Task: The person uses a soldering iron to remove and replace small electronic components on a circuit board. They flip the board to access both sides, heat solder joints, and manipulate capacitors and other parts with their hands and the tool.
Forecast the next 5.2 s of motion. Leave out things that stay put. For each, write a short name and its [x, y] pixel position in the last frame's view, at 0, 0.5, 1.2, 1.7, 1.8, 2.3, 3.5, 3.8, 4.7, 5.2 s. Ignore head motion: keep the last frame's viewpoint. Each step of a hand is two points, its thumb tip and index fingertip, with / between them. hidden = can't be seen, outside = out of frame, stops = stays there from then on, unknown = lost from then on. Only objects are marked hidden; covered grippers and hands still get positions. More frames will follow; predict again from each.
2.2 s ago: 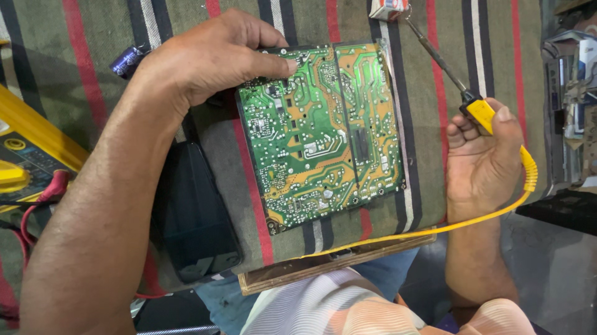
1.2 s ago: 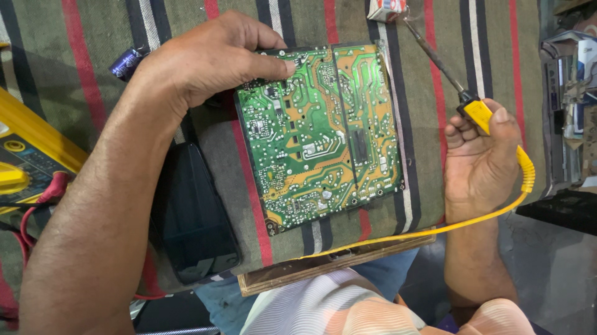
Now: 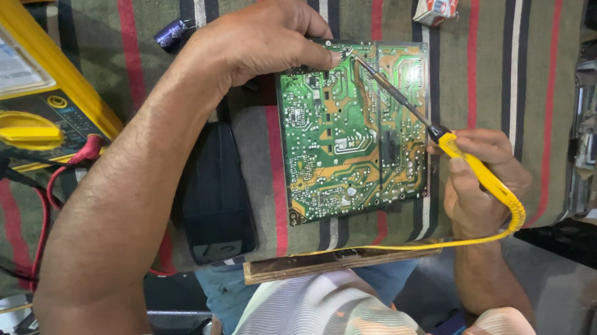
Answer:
yellow soldering iron: [447, 142] [432, 151] [435, 152] [437, 148] [436, 148] [434, 152] [424, 156] [430, 159] [416, 167] [427, 163]
right hand: [455, 159]/[456, 150] [438, 161]/[442, 153] [442, 163]/[444, 159] [438, 164]/[444, 161] [434, 164]/[442, 163] [430, 166]/[435, 168] [427, 181]/[418, 177] [430, 183]/[424, 180] [410, 190]/[405, 182] [426, 184]/[424, 180]

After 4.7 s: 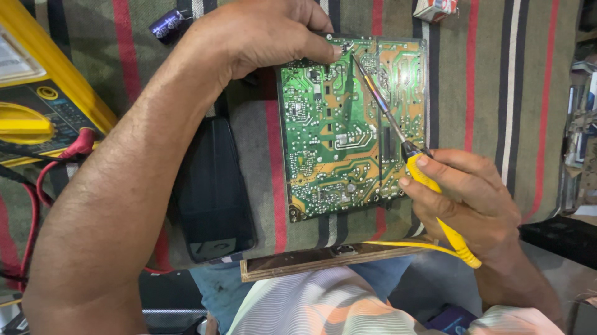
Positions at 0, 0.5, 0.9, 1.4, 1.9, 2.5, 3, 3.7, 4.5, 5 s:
yellow soldering iron: [416, 163] [426, 159] [424, 160] [434, 150] [408, 166] [410, 166] [410, 162] [403, 162] [413, 168] [414, 164]
right hand: [409, 186]/[405, 177] [425, 181]/[423, 176] [419, 179]/[422, 178] [431, 163]/[438, 165] [401, 186]/[396, 183] [403, 186]/[396, 182] [407, 184]/[400, 176] [402, 191]/[390, 179] [412, 201]/[404, 184] [408, 191]/[404, 179]

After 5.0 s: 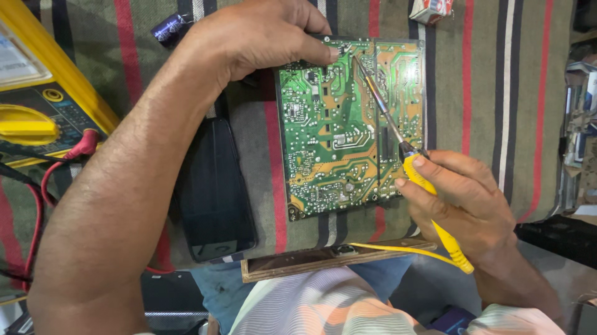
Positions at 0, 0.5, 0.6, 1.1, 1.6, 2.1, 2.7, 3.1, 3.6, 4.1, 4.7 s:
green and brown circuit board: [351, 125] [352, 123] [352, 123] [366, 98] [388, 22] outside [381, 89] [363, 111] [346, 125] stops
yellow soldering iron: [411, 163] [450, 138] [453, 134] [574, 85] outside outside [513, 97] [463, 128] [461, 120] [472, 19] [448, 70]
small black capacitor: [248, 82] [248, 82] [248, 82] [248, 82] [248, 82] [248, 82] [227, 58] [212, 42] [336, 51] [377, 65] [372, 75]
left hand: [334, 57]/[334, 47] [334, 56]/[336, 52] [335, 56]/[336, 51] [334, 35]/[338, 19] outside outside [259, 102]/[265, 67] [233, 49]/[228, 36] [334, 23]/[341, 23] [373, 40]/[370, 52] [368, 52]/[366, 69]
right hand: [406, 190]/[402, 177] [455, 149]/[466, 141] [460, 148]/[469, 145] [574, 114]/[591, 82] outside [533, 19]/[539, 5] [442, 109]/[485, 111] [411, 156]/[442, 147] [407, 175]/[446, 140] [404, 80]/[462, 49] [391, 80]/[426, 55]

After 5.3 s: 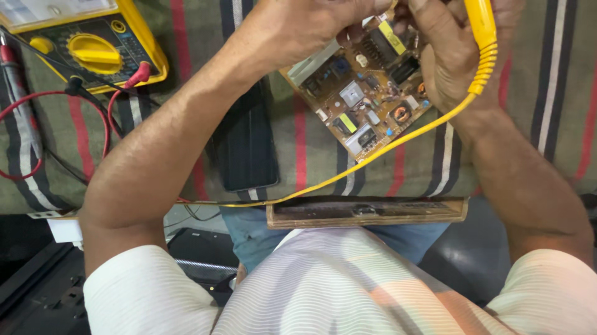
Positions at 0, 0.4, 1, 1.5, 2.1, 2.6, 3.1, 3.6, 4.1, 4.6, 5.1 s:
green and brown circuit board: [362, 74] [362, 74] [362, 74] [362, 74] [362, 74] [362, 74] [362, 74] [370, 67] [415, 56] [448, 77] outside
yellow soldering iron: [480, 17] [465, 22] [509, 32] [562, 34] [504, 87] [521, 80] [463, 4] outside outside outside outside
small black capacitor: [381, 11] [376, 16] [367, 23] [343, 4] [343, 2] [349, 9] [338, 6] [329, 3] outside outside outside
right hand: [422, 1]/[437, 12] [409, 12]/[414, 25] outside/[453, 12] outside/[572, 39] [592, 117]/[521, 105] [557, 94]/[521, 81] [423, 43]/[442, 23] [347, 29]/outside outside outside outside

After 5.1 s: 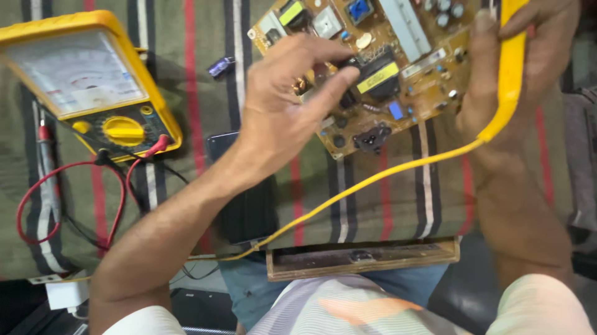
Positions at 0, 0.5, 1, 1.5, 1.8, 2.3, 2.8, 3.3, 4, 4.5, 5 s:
green and brown circuit board: [378, 58] [359, 67] [356, 62] [356, 63] [357, 66] stops
yellow soldering iron: [513, 23] [486, 43] [488, 44] [489, 43] [491, 46] [491, 48] [491, 48] [493, 50] [495, 54] [494, 55] [488, 53]
small black capacitor: [354, 65] [345, 70] stops
left hand: [349, 76]/[343, 56] [345, 82]/[339, 66] [347, 79]/[340, 64] [349, 80]/[340, 66] [349, 79]/[340, 67] [348, 81]/[337, 71] [348, 83]/[337, 72] [345, 82]/[337, 70] [345, 83]/[340, 65] [346, 85]/[344, 62] [340, 79]/[338, 60]
right hand: [487, 31]/[503, 43] [461, 53]/[479, 72] [461, 59]/[480, 76] [467, 58]/[484, 75] [464, 65]/[482, 80] [465, 63]/[482, 79] [461, 72]/[479, 85] [462, 76]/[482, 88] [460, 89]/[480, 95] [460, 89]/[481, 95] [458, 89]/[478, 89]

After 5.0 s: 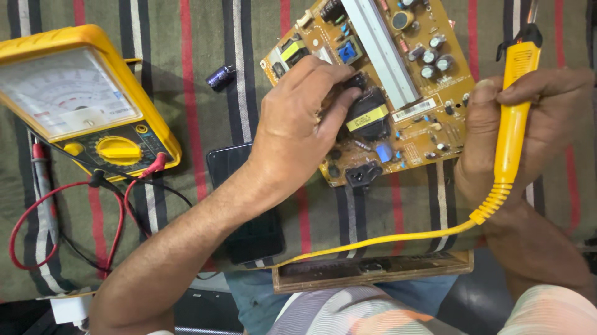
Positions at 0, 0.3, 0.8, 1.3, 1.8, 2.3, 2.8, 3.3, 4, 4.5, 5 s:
green and brown circuit board: [373, 86] [375, 86] [380, 86] [378, 84] [373, 73] [350, 56] [274, 3] [312, 33] [334, 58] [335, 61] [364, 116]
yellow soldering iron: [522, 61] [527, 65] [527, 68] [521, 63] [513, 61] [475, 42] [359, 16] outside [475, 30] [519, 14] outside
left hand: [352, 94]/[350, 74] [355, 94]/[353, 79] [359, 94]/[356, 78] [358, 93]/[357, 70] [419, 194]/[333, 59] [363, 160]/[304, 40] [284, 95]/outside [257, 47]/[268, 29] [277, 71]/[297, 66] [295, 97]/[317, 71] [343, 161]/[383, 100]
right hand: [485, 102]/[509, 102] [487, 106]/[514, 108] [489, 106]/[512, 112] [482, 108]/[506, 104] [455, 109]/[499, 101] [399, 125]/[455, 87] [311, 71]/[340, 57] [382, 44]/[438, 20] [398, 79]/[451, 57] [426, 63]/[488, 45] [585, 7]/outside

